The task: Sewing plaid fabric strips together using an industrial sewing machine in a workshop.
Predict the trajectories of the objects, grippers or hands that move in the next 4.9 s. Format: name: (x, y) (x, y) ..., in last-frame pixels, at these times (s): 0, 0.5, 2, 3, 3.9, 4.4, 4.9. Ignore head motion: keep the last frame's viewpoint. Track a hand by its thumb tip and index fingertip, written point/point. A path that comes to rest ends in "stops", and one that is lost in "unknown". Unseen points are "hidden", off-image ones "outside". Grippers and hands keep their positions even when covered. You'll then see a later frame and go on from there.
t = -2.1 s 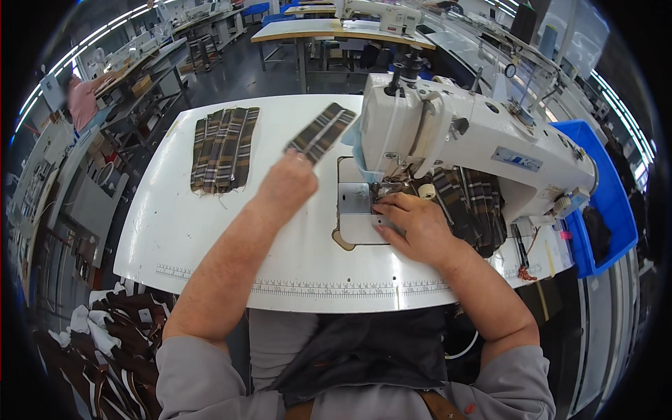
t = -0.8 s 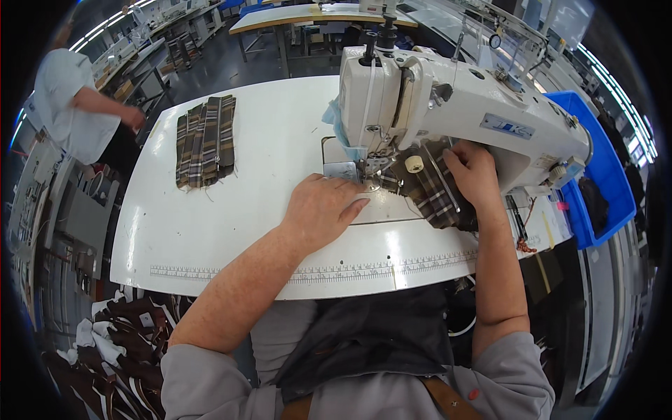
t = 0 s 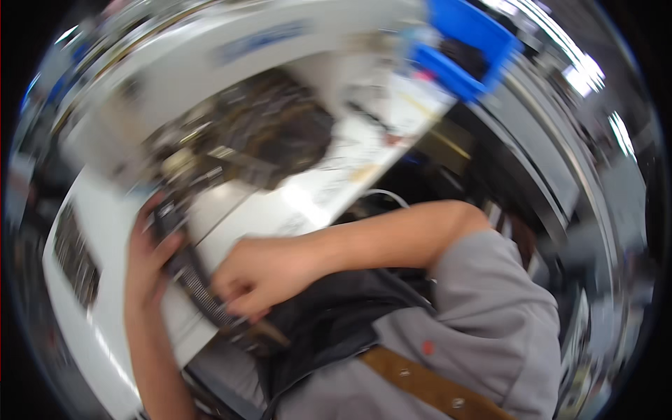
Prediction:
plaid fabric strip with zipper: (205, 289) (199, 304) (218, 285) (199, 261) (162, 214) (135, 196) (115, 236)
left hand: (171, 240)/(159, 199) (154, 239)/(138, 217) (189, 230)/(179, 213) (191, 235)/(177, 210) (189, 234)/(175, 209) (189, 227)/(169, 202) (152, 264)/(117, 237)
right hand: (227, 312)/(246, 308) (160, 234)/(164, 226) (206, 232)/(194, 207) (210, 236)/(192, 208) (209, 232)/(190, 208) (209, 229)/(195, 208) (207, 226)/(196, 207)

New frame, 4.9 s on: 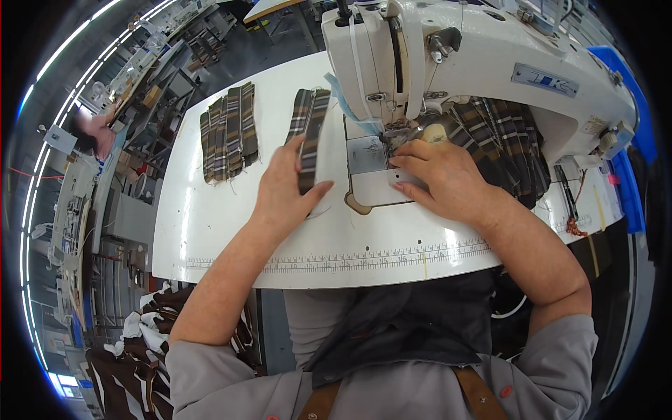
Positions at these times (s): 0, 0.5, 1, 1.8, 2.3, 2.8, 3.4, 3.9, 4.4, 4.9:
plaid fabric strip with zipper: (306, 136) (321, 238) (371, 244) (378, 224) (374, 187) (364, 145) (347, 120) (337, 118) (253, 105) (224, 143)
plaid fabric strip with zipper: hidden hidden (476, 144) (476, 144) (476, 144) (476, 144) (476, 144) (472, 157) (478, 153) (402, 257)
left hand: (323, 181)/(304, 138) (267, 242)/(282, 233) (383, 223)/(383, 177) (384, 205)/(379, 154) (384, 209)/(381, 156) (382, 198)/(381, 160) (365, 165)/(375, 141) (348, 160)/(365, 138) (262, 154)/(270, 143) (363, 207)/(353, 165)
right hand: (400, 187)/(399, 165) (399, 185)/(398, 165) (399, 197)/(394, 172) (396, 193)/(397, 164) (396, 193)/(398, 164) (397, 192)/(398, 163) (399, 188)/(402, 168) (443, 126)/(455, 103) (481, 109)/(488, 96) (418, 265)/(415, 233)

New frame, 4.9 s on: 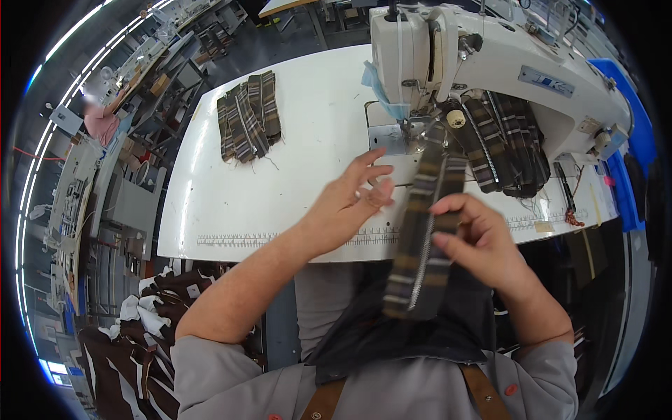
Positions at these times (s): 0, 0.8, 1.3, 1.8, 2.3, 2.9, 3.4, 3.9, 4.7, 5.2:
plaid fabric strip with zipper: (427, 226) (401, 224) (405, 211) (404, 213) (404, 209) (405, 188) (401, 155) (392, 124) (340, 133) (331, 245)
left hand: (387, 185)/(376, 149) (397, 184)/(401, 159) unknown
right hand: (436, 240)/(434, 211) (415, 189)/(413, 158) (417, 184)/(418, 158) (417, 186)/(418, 157) (415, 185)/(418, 155) (413, 186)/(414, 153) (414, 185)/(414, 153) (414, 183)/(415, 154) (416, 176)/(417, 154) (416, 170)/(416, 153)

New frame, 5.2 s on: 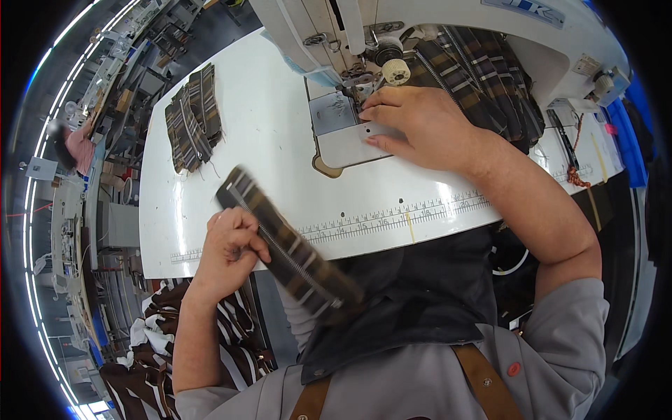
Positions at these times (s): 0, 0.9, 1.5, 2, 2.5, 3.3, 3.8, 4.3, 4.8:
plaid fabric strip with zipper: (287, 247) (336, 215) (355, 207) (355, 205) (351, 167) (332, 106) (320, 91) (240, 76) (206, 111)
plaid fabric strip with zipper: (439, 79) (439, 79) (439, 79) (439, 79) (439, 79) (439, 79) (439, 79) (450, 108) (456, 97)
left hand: (244, 260)/(258, 255) (355, 163)/(344, 125) (356, 165)/(341, 117) (360, 165)/(349, 111) (366, 173)/(348, 112) (358, 157)/(350, 118) (320, 119)/(338, 99) (237, 117)/(245, 101) (278, 175)/(278, 144)
right hand: (373, 141)/(371, 120) (373, 157)/(370, 132) (373, 147)/(371, 118) (370, 153)/(369, 121) (370, 155)/(369, 121) (374, 152)/(368, 118) (382, 133)/(384, 118) (411, 81)/(437, 51) (423, 75)/(444, 42)

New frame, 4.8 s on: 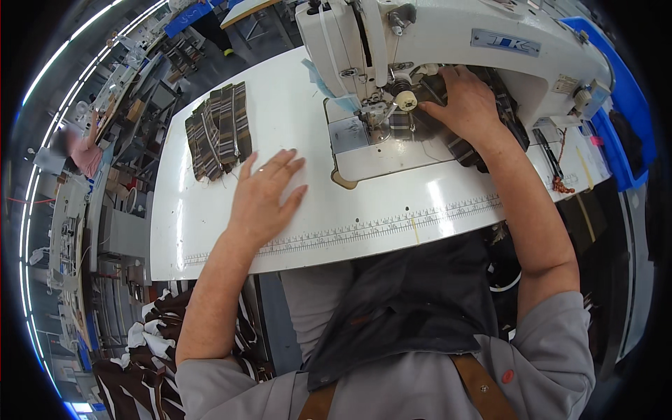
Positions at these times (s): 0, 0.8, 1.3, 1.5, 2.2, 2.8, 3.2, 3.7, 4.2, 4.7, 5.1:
plaid fabric strip with zipper: (452, 121) (400, 238) (357, 219) (364, 208) (373, 195) (368, 170) (360, 141) (348, 115) (338, 111) (298, 175) (347, 216)
left hand: (296, 187)/(298, 159) (385, 167)/(354, 124) (358, 183)/(363, 155) (364, 174)/(362, 144) (366, 168)/(363, 137) (365, 170)/(362, 136) (365, 170)/(363, 136) (365, 166)/(362, 136) (356, 155)/(350, 119) (257, 224)/(263, 190) (361, 242)/(360, 199)
right hand: (424, 103)/(442, 73) (405, 254)/(421, 256) (388, 182)/(389, 161) (390, 172)/(382, 150) (385, 176)/(381, 143) (385, 177)/(380, 141) (385, 175)/(380, 140) (384, 175)/(379, 142) (381, 173)/(378, 143) stops

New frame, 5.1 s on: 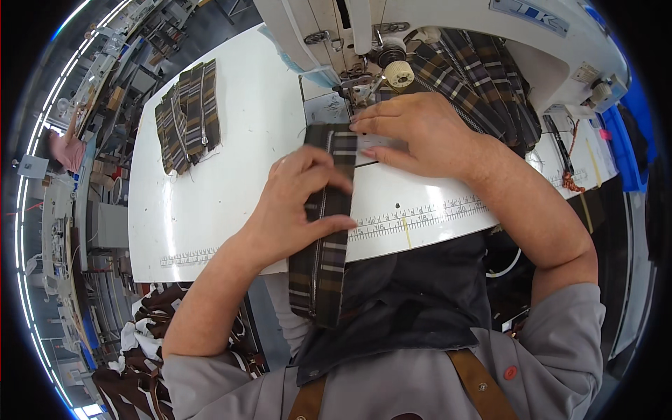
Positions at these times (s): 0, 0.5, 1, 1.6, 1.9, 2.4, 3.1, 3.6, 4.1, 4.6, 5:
plaid fabric strip with zipper: (322, 223) (352, 209) (359, 208) (355, 178) (349, 152) (327, 106) (306, 91) (236, 86) (209, 101) stops
plaid fabric strip with zipper: (446, 89) (446, 89) (446, 89) (446, 89) (446, 89) (446, 89) (446, 89) (446, 113) (450, 112) (410, 243) (358, 218)
left hand: (344, 241)/(344, 190) (374, 183)/(335, 115) (381, 179)/(340, 112) (379, 179)/(344, 110) (379, 180)/(343, 114) (375, 177)/(342, 117) (313, 115)/(329, 98) (231, 126)/(242, 109) (256, 160)/(272, 135) (396, 146)/(370, 118) (334, 152)/(331, 111)
right hand: (372, 155)/(365, 129) (372, 155)/(365, 126) (372, 153)/(368, 124) (371, 159)/(366, 122) (371, 158)/(366, 121) (369, 159)/(365, 121) (381, 134)/(384, 118) (410, 85)/(430, 54) (425, 83)/(450, 82) (418, 245)/(442, 253) (375, 183)/(382, 159)

